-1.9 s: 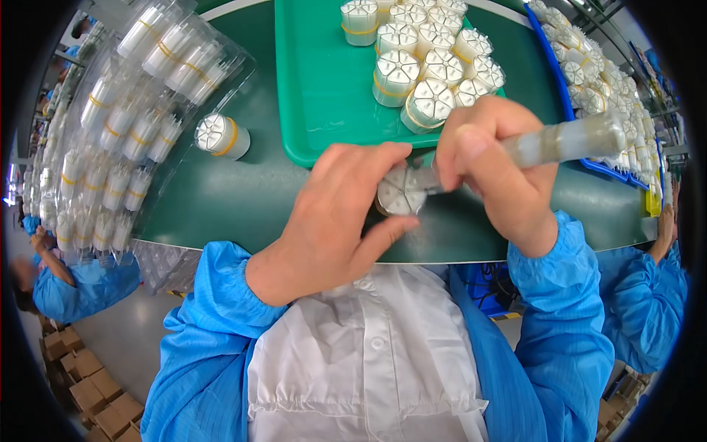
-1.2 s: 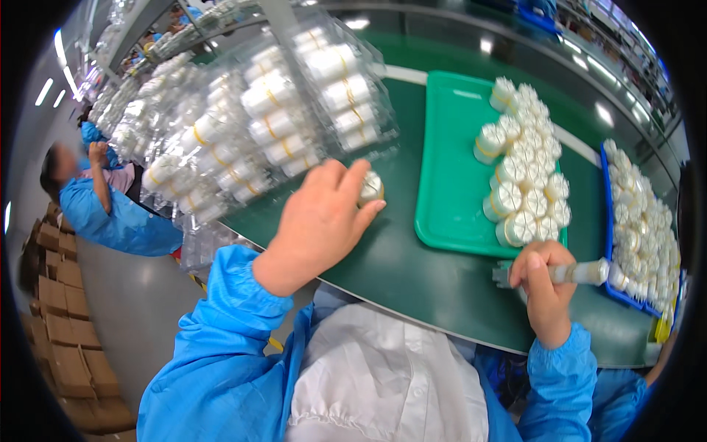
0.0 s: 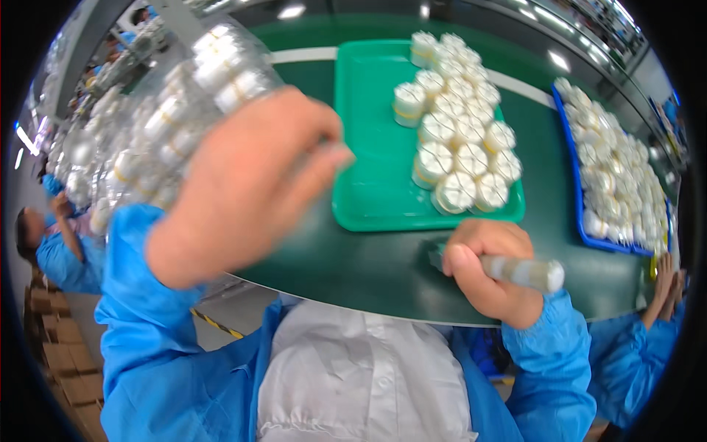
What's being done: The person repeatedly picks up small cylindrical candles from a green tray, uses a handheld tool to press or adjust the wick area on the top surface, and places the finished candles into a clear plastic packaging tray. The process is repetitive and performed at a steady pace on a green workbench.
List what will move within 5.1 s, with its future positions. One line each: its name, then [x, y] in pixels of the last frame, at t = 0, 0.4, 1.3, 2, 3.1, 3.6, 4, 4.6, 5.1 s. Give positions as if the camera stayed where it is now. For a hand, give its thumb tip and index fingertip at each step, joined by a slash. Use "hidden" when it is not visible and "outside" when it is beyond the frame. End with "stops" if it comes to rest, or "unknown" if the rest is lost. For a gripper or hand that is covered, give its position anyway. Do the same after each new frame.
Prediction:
handheld metal tool with taped handle: [499, 267] [501, 253] [518, 254] [512, 249] [513, 250] [521, 243] [514, 243] [547, 242] [564, 223]
rubber-banded white candle bundle: [432, 164] [435, 162] [418, 260] [416, 257] [421, 261] [424, 264] [423, 262] [281, 182] [281, 182]
rubber-banded white candle bundle: [454, 193] [454, 193] [454, 193] [454, 193] [454, 193] [454, 193] [454, 193] [454, 193] [429, 220]
left hand: [338, 143]/[321, 120] [440, 183]/[435, 131] [410, 278]/[429, 235] [410, 275]/[424, 216] [407, 281]/[432, 223] [405, 282]/[433, 221] [419, 288]/[431, 221] [314, 180]/[314, 137] [431, 242]/[438, 199]
right hand: [443, 252]/[463, 266] [441, 238]/[459, 255] [464, 233]/[474, 257] [460, 234]/[471, 257] [464, 237]/[477, 260] [474, 229]/[483, 257] [464, 231]/[478, 255] [510, 212]/[510, 240] [539, 187]/[535, 223]

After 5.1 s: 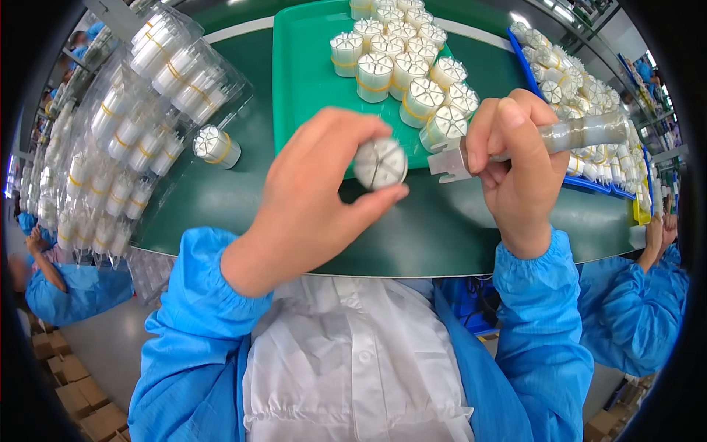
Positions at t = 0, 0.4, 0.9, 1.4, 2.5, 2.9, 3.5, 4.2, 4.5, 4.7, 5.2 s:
handheld metal tool with taped handle: [532, 141] [512, 158] [484, 186] [489, 170] [492, 179] [486, 187] [488, 171] [488, 173] [485, 183] [483, 182] [487, 190]
rubber-banded white candle bundle: [217, 147] [217, 147] [217, 147] [217, 147] [217, 147] [217, 147] [217, 147] [216, 146] [141, 49] [124, 9] hidden
rubber-banded white candle bundle: [380, 164] [382, 208] [388, 205] [388, 204] [388, 205] [391, 207] [392, 210] [216, 185] [124, 93] [112, 30] hidden
left hand: [387, 189]/[385, 138] [392, 236]/[385, 182] [395, 229]/[388, 172] [386, 227]/[390, 165] [388, 226]/[387, 160] [380, 226]/[386, 158] [394, 236]/[397, 168] [227, 159]/[205, 123] [129, 37]/[124, 28] outside [146, 3]/[144, 7]
right hand: [493, 103]/[498, 146] [459, 126]/[473, 174] [414, 164]/[437, 195] [420, 158]/[444, 189] [429, 160]/[448, 193] [419, 169]/[441, 198] [425, 155]/[446, 187] [439, 151]/[453, 184] [437, 162]/[452, 191] [429, 164]/[444, 189] [425, 175]/[450, 192]

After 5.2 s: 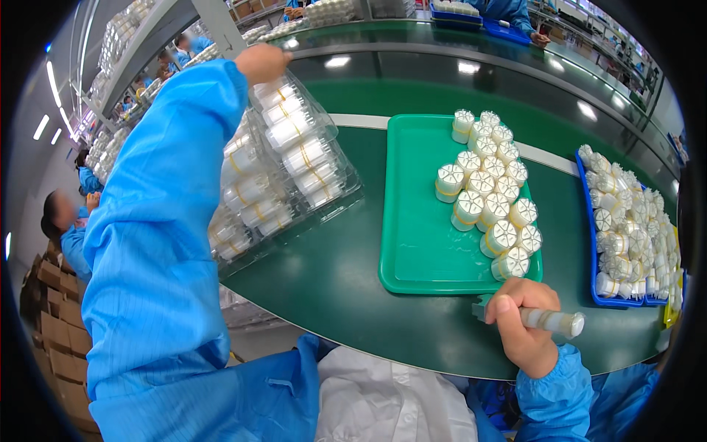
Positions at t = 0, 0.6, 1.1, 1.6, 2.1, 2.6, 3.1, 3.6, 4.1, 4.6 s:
handheld metal tool with taped handle: [530, 317] [520, 302] [538, 289] [536, 310] [520, 321] [525, 316] [525, 316] [534, 312] [536, 310] [531, 313]
rubber-banded white candle bundle: [450, 182] [454, 177] [434, 291] [442, 323] [442, 321] [447, 322] stops
left hand: [276, 59]/[273, 61] [452, 188]/[454, 157] [438, 309]/[448, 269] [438, 341]/[454, 299] [441, 340]/[450, 302] [444, 341]/[460, 304] [440, 338]/[459, 292] [440, 339]/[460, 288] [439, 340]/[463, 286] [444, 345]/[463, 301]
right hand: [491, 301]/[504, 315] [481, 287]/[492, 307] [507, 275]/[507, 293] [511, 287]/[509, 308] [479, 308]/[487, 328] [484, 302]/[492, 324] [490, 300]/[496, 322] [500, 295]/[504, 321] [503, 293]/[506, 320] [499, 298]/[507, 318]

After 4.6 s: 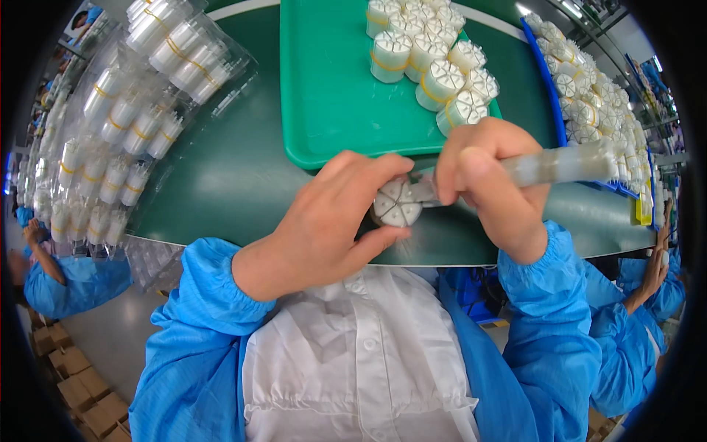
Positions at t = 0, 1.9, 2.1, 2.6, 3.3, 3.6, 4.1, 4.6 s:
handheld metal tool with taped handle: [515, 172] [528, 173] [530, 167] [528, 165] [517, 165] [521, 162] [512, 158] [501, 173]
rubber-banded white candle bundle: [397, 203] [222, 132] stops
rubber-banded white candle bundle: [390, 56] [400, 195] [400, 191] [402, 191] [406, 194] [402, 195] [407, 194] [203, 168]
left hand: [397, 233]/[408, 168] [398, 216]/[409, 164] [396, 215]/[409, 153] [392, 210]/[408, 155] [399, 223]/[418, 153] [394, 214]/[407, 144] [410, 229]/[419, 156] [219, 170]/[188, 117]
right hand: [463, 151]/[478, 182] [466, 153]/[479, 191] [478, 135]/[486, 180] [475, 136]/[482, 179] [466, 141]/[477, 180] [467, 139]/[480, 178] [459, 140]/[473, 175] [451, 151]/[467, 181]

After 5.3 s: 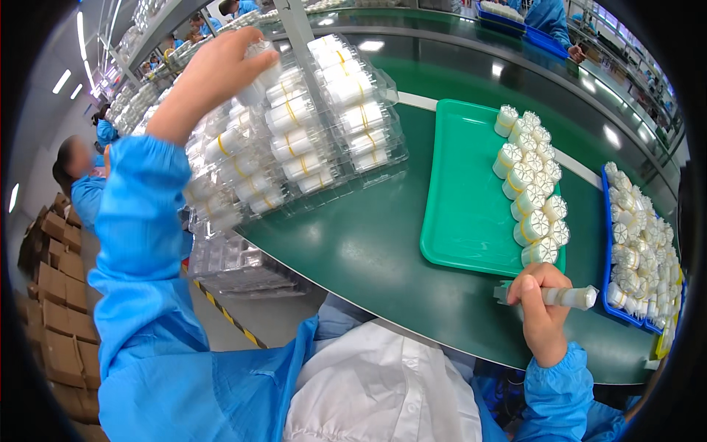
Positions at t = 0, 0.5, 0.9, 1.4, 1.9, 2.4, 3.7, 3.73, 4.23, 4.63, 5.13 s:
handheld metal tool with taped handle: [547, 296] [543, 308] [536, 309] [527, 300] [510, 312] [525, 301] [540, 283] [538, 283] [546, 283] [539, 283] [539, 284]
rubber-banded white candle bundle: [507, 160] [507, 160] [507, 160] [507, 160] [508, 158] [470, 190] [455, 291] [456, 291] [460, 291] stops
rubber-banded white candle bundle: [517, 180] [517, 180] [517, 180] [517, 180] [514, 177] [492, 204] [484, 229] stops
left hand: [278, 58]/[262, 38] [310, 39]/[302, 36] [304, 51]/[288, 40] [372, 90]/[365, 81] [508, 186]/[524, 161] [480, 209]/[501, 181] [455, 312]/[475, 261] [455, 312]/[475, 262] [454, 306]/[471, 264] stops
right hand: [522, 276]/[524, 295] [513, 289]/[521, 303] [502, 288]/[511, 303] [493, 284]/[506, 298] [484, 289]/[500, 302] [490, 281]/[504, 294] [506, 264]/[507, 288] [504, 265]/[505, 289] [513, 263]/[515, 290] [511, 263]/[512, 289] [506, 265]/[511, 292]

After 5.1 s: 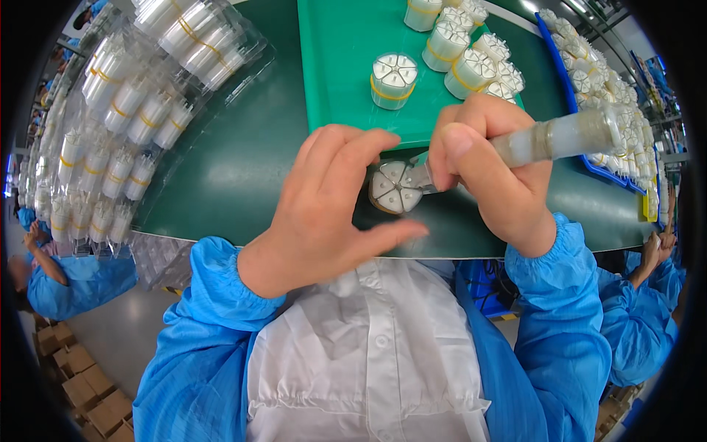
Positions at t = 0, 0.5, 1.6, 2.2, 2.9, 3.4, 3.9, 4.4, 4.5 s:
handheld metal tool with taped handle: [513, 148] [522, 134] [518, 136] [527, 128] [550, 137] [520, 155] [525, 152] [542, 138] [535, 139]
rubber-banded white candle bundle: [395, 187] [399, 186] [397, 183] [248, 117] stops
rubber-banded white candle bundle: [393, 81] [393, 81] [393, 81] [393, 81] [412, 192] [400, 187] [403, 183] [405, 178] [406, 178]
left hand: [386, 203]/[392, 138] [404, 216]/[403, 141] [397, 207]/[399, 140] [288, 101]/[285, 41] [418, 216]/[415, 154] [415, 215]/[407, 155] [401, 209]/[406, 133] [394, 202]/[401, 129] [394, 203]/[402, 128]
right hand: [446, 130]/[468, 169] [457, 115]/[477, 159] [462, 115]/[475, 156] [475, 99]/[481, 139] [513, 99]/[511, 145] [461, 132]/[471, 162] [471, 130]/[480, 161] [499, 111]/[496, 149] [489, 114]/[489, 150]

